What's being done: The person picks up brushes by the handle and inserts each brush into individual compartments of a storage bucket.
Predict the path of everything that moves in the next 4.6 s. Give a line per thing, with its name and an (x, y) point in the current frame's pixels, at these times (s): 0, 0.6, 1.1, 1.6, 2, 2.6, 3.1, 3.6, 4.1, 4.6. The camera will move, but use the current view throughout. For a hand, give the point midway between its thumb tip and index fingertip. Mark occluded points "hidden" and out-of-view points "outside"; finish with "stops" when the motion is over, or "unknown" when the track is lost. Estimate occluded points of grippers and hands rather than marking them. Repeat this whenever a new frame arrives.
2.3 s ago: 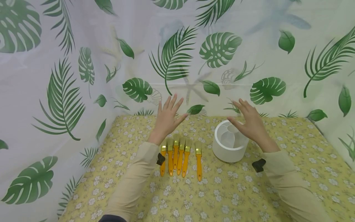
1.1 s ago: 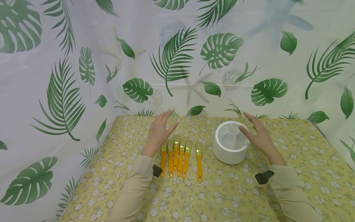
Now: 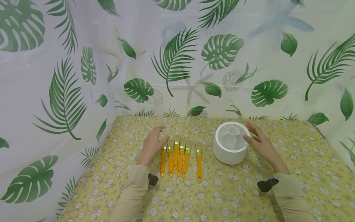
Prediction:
left hand: (174, 129) (172, 137) (171, 144) (171, 148) (170, 150) (170, 151) (170, 152) (169, 151) (168, 149) (169, 144)
right hand: (246, 127) (246, 130) (245, 133) (244, 135) stops

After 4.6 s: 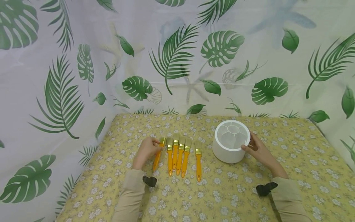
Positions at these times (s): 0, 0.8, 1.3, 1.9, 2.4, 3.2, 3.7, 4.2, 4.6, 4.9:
orange-handled paintbrush: (159, 152) (160, 144) (161, 140) (162, 135) (165, 135) (170, 134) (176, 134) (181, 134) (185, 134) (187, 133)
left hand: (168, 143) (169, 136) (169, 132) (170, 130) (173, 130) (177, 129) (181, 129) (186, 128) (190, 128) (191, 128)

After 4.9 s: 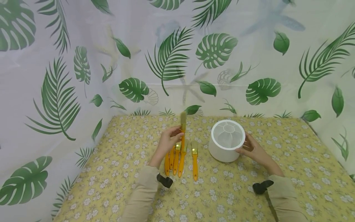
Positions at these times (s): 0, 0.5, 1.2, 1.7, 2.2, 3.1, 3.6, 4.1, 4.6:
orange-handled paintbrush: (183, 133) (186, 132) (190, 131) (192, 129) (195, 126) (201, 121) (202, 119) (204, 117) (206, 117)
left hand: (188, 128) (190, 128) (193, 126) (196, 125) (197, 122) (202, 118) (204, 117) (205, 115) (208, 115)

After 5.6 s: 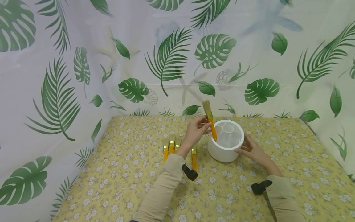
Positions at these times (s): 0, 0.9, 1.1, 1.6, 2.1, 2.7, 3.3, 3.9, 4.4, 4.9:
orange-handled paintbrush: (211, 122) (214, 126) (213, 126) (214, 128) (212, 134) stops
left hand: (213, 120) (215, 123) (216, 123) (216, 124) (210, 123) (208, 126) (203, 128) (199, 128) (198, 128) (195, 129)

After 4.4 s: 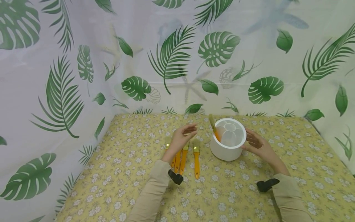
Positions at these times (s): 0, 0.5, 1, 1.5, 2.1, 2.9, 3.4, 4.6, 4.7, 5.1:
left hand: (201, 127) (198, 128) (196, 129) (193, 131) (190, 133) (187, 133) (184, 136) (179, 136) stops

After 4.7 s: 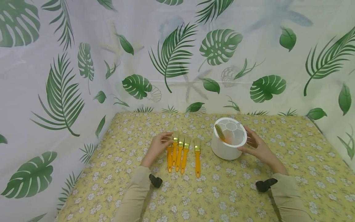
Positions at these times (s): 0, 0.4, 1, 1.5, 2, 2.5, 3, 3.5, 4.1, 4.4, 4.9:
left hand: (179, 134) (178, 135) (177, 141) (176, 143) (175, 143) (175, 146) (175, 146) (174, 146) (173, 147) (172, 147) (173, 143)

